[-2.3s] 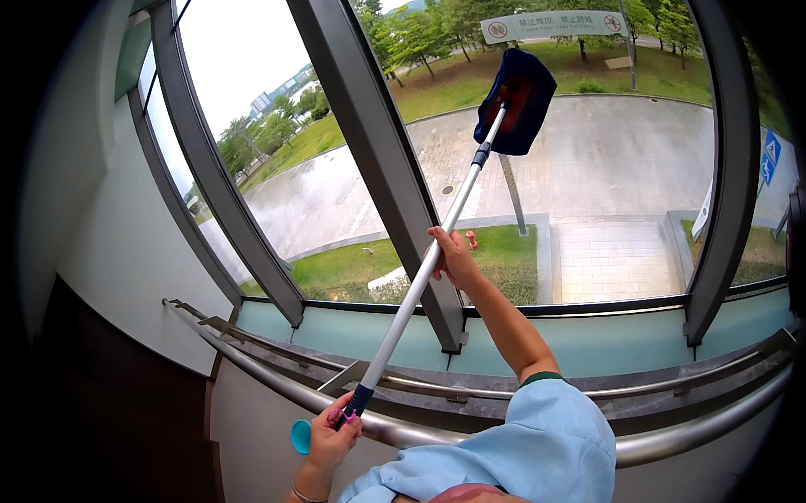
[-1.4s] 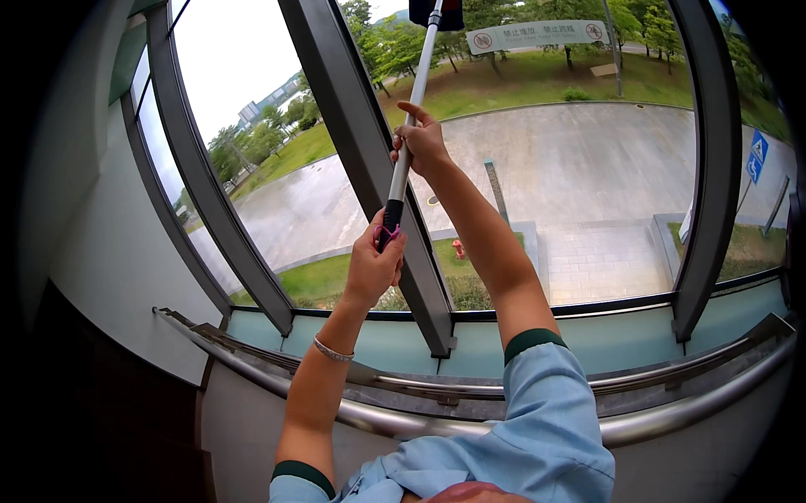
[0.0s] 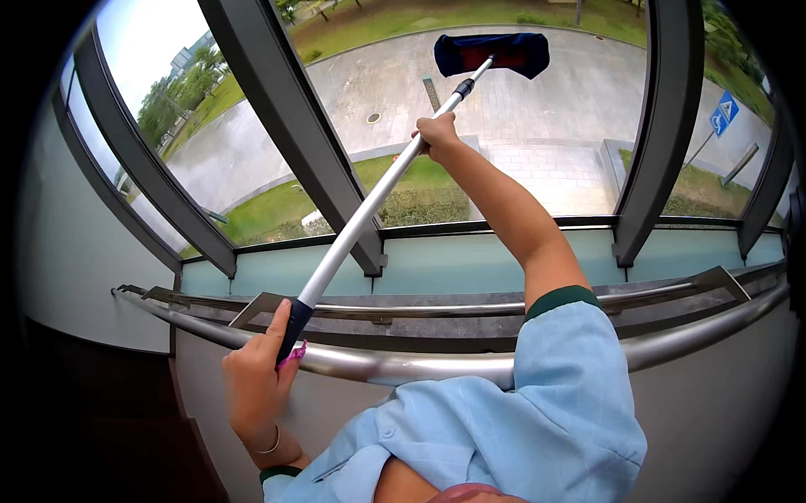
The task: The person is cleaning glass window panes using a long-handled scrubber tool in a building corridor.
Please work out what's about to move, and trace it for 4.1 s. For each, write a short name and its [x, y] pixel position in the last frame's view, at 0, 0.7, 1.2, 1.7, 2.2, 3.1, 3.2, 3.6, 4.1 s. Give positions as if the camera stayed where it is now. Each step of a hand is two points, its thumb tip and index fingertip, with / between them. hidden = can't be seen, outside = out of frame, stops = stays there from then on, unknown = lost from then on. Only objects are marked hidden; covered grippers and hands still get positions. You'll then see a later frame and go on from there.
long-handled window scrubber with blue pad: [401, 166] [425, 120] [431, 120] [457, 198] [467, 218] [481, 234] [486, 237] [493, 224] [486, 187]
left hand: [296, 351]/[288, 299] [348, 350]/[329, 307] [339, 355]/[326, 301] [361, 385]/[362, 329] [399, 344]/[404, 290] [449, 278]/[448, 255] [454, 277]/[452, 260] [451, 261]/[452, 241] [369, 330]/[369, 286]
right hand: [419, 127]/[440, 119] [424, 74]/[439, 68] [425, 78]/[438, 78] [448, 170]/[451, 174] [459, 194]/[460, 201] [482, 214]/[480, 226] [487, 217]/[483, 230] [496, 218]/[491, 227] [489, 178]/[479, 196]

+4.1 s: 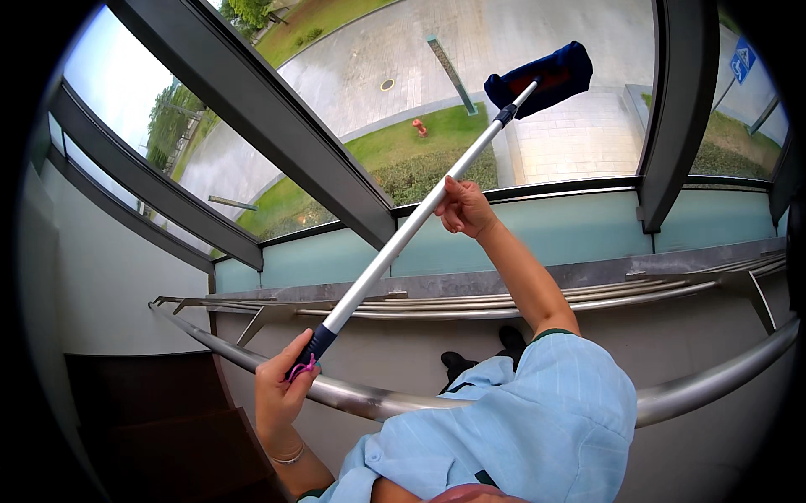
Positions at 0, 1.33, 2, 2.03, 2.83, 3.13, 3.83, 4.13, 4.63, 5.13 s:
long-handled window scrubber with blue pad: [435, 199] outside [472, 85] [474, 87] [477, 164] [472, 199] [477, 223] [470, 237] [478, 216] [489, 119]
left hand: [314, 372]/[308, 334] [359, 215]/[324, 161] [355, 282]/[346, 236] [353, 281]/[344, 236] [351, 291]/[355, 253] [368, 294]/[378, 259] [391, 302]/[404, 266] [402, 306]/[418, 276] [392, 293]/[402, 266] [385, 277]/[379, 243]
right hand: [451, 176]/[442, 200] [349, 14]/outside [438, 100]/[457, 91] [438, 102]/[457, 93] [456, 161]/[466, 160] [468, 185]/[472, 193] [482, 203]/[484, 208] [468, 221]/[470, 224] [487, 189]/[487, 197] [487, 85]/[498, 91]

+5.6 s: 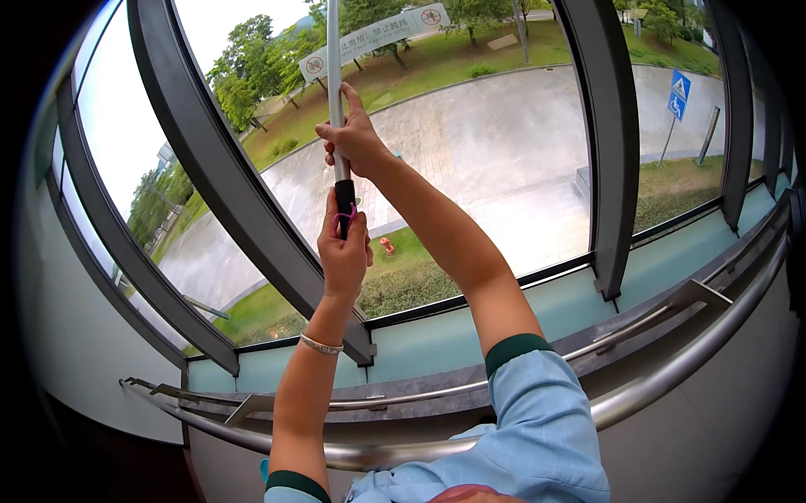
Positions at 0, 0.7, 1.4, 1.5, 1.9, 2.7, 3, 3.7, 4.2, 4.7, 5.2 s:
long-handled window scrubber with blue pad: [335, 88] [417, 80] [475, 154] [479, 156] [493, 181] [492, 220] [498, 245] [499, 238] [567, 122] [610, 146] [645, 218]
left hand: [362, 214]/[338, 187] [376, 228]/[360, 184] [367, 311]/[373, 262] [368, 319]/[375, 268] [363, 334]/[383, 285] [374, 345]/[403, 301] [396, 350]/[425, 309] [419, 370]/[418, 331] [572, 269]/[546, 242] [628, 321]/[596, 292] [703, 342]/[671, 316]
right hand: [317, 128]/[340, 88] [393, 100]/[408, 94] [450, 157]/[454, 164] [453, 161]/[457, 169] [468, 175]/[471, 183] [484, 206]/[488, 209] [495, 226]/[500, 227] [496, 212]/[506, 214] [541, 84]/[549, 82] [578, 123]/[578, 125] [600, 203]/[600, 205]

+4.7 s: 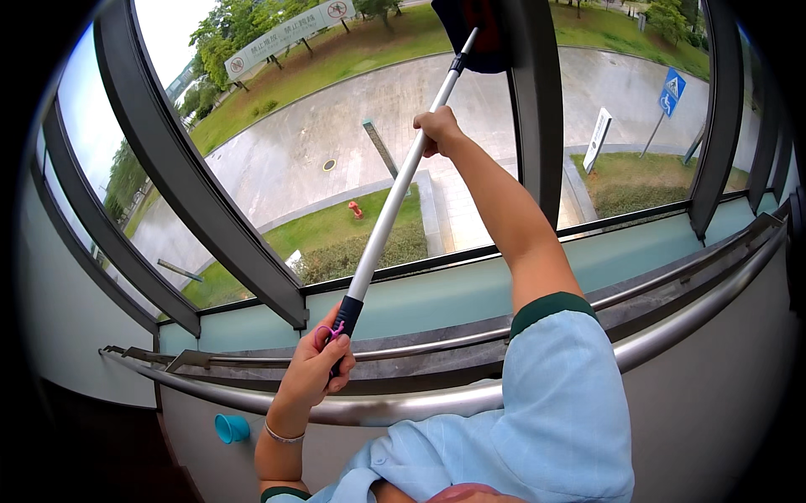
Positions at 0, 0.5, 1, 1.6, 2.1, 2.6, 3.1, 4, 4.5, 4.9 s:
long-handled window scrubber with blue pad: [414, 153] [475, 227] [464, 184] outside [440, 58] [463, 146] [465, 203] [461, 244] [449, 185] [452, 199]
left hand: [346, 339]/[344, 304] [416, 393]/[406, 349] [415, 420]/[401, 371] [404, 66]/[392, 62] [419, 224]/[403, 195] [410, 368]/[390, 330] [400, 413]/[379, 363] [416, 414]/[412, 371] [359, 422]/[357, 365] [377, 434]/[396, 359]
right hand: [415, 123]/[422, 124] [461, 200]/[466, 202] [443, 158]/[453, 162] [375, 8]/outside [416, 40]/[414, 17] [441, 128]/[439, 102] [448, 185]/[449, 162] [438, 233]/[442, 213] [426, 165]/[442, 147] [438, 164]/[448, 146]

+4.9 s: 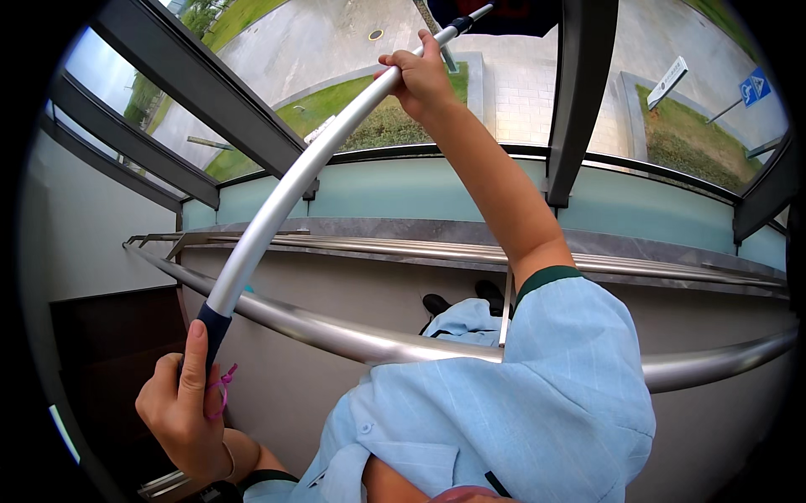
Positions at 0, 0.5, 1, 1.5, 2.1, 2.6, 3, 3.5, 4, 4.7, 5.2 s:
long-handled window scrubber with blue pad: [353, 116] [395, 146] [430, 160] [454, 168] [484, 181] [461, 170] [399, 150] [356, 110] [345, 20] [342, 92] [393, 147]
left hand: [208, 362]/[193, 319] [250, 344]/[254, 288] [314, 298]/[339, 237] [385, 259]/[402, 222] [455, 223]/[463, 207] [411, 220]/[430, 188] [277, 316]/[267, 274] [267, 369]/[245, 343] [309, 316]/[273, 277] [250, 368]/[220, 334] [288, 361]/[270, 330]
right hand: [389, 60]/[422, 35] [424, 98]/[447, 76] [455, 115]/[481, 102] [474, 128]/[480, 126] [489, 153]/[487, 161] [484, 146]/[475, 150] [427, 121]/[414, 140] [365, 95]/[359, 111] outside [371, 42]/[373, 49] [398, 126]/[402, 133]

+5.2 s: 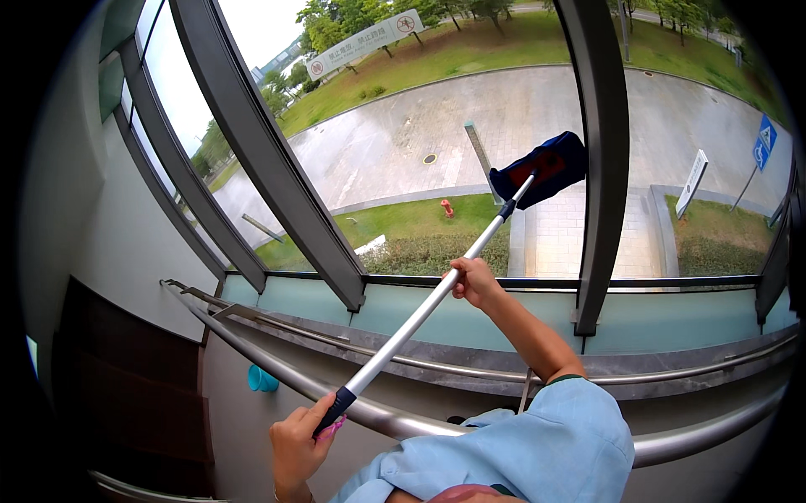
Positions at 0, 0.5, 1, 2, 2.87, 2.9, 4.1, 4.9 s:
long-handled window scrubber with blue pad: [450, 279] [443, 227] [445, 112] [477, 274] [424, 297] [424, 300] [473, 310] [489, 306]
left hand: [336, 425]/[331, 396] [360, 423]/[346, 399] [405, 288]/[395, 248] [361, 417]/[360, 378] [321, 399]/[338, 367] [320, 398]/[339, 366] [396, 320]/[406, 307] [444, 327]/[452, 323]
right hand: [452, 261]/[455, 267] [431, 217]/[443, 221] [442, 75]/[462, 60] [499, 229]/[504, 235] [468, 235]/[469, 248] [469, 235]/[471, 247] [496, 302]/[499, 304] [501, 297]/[513, 298]

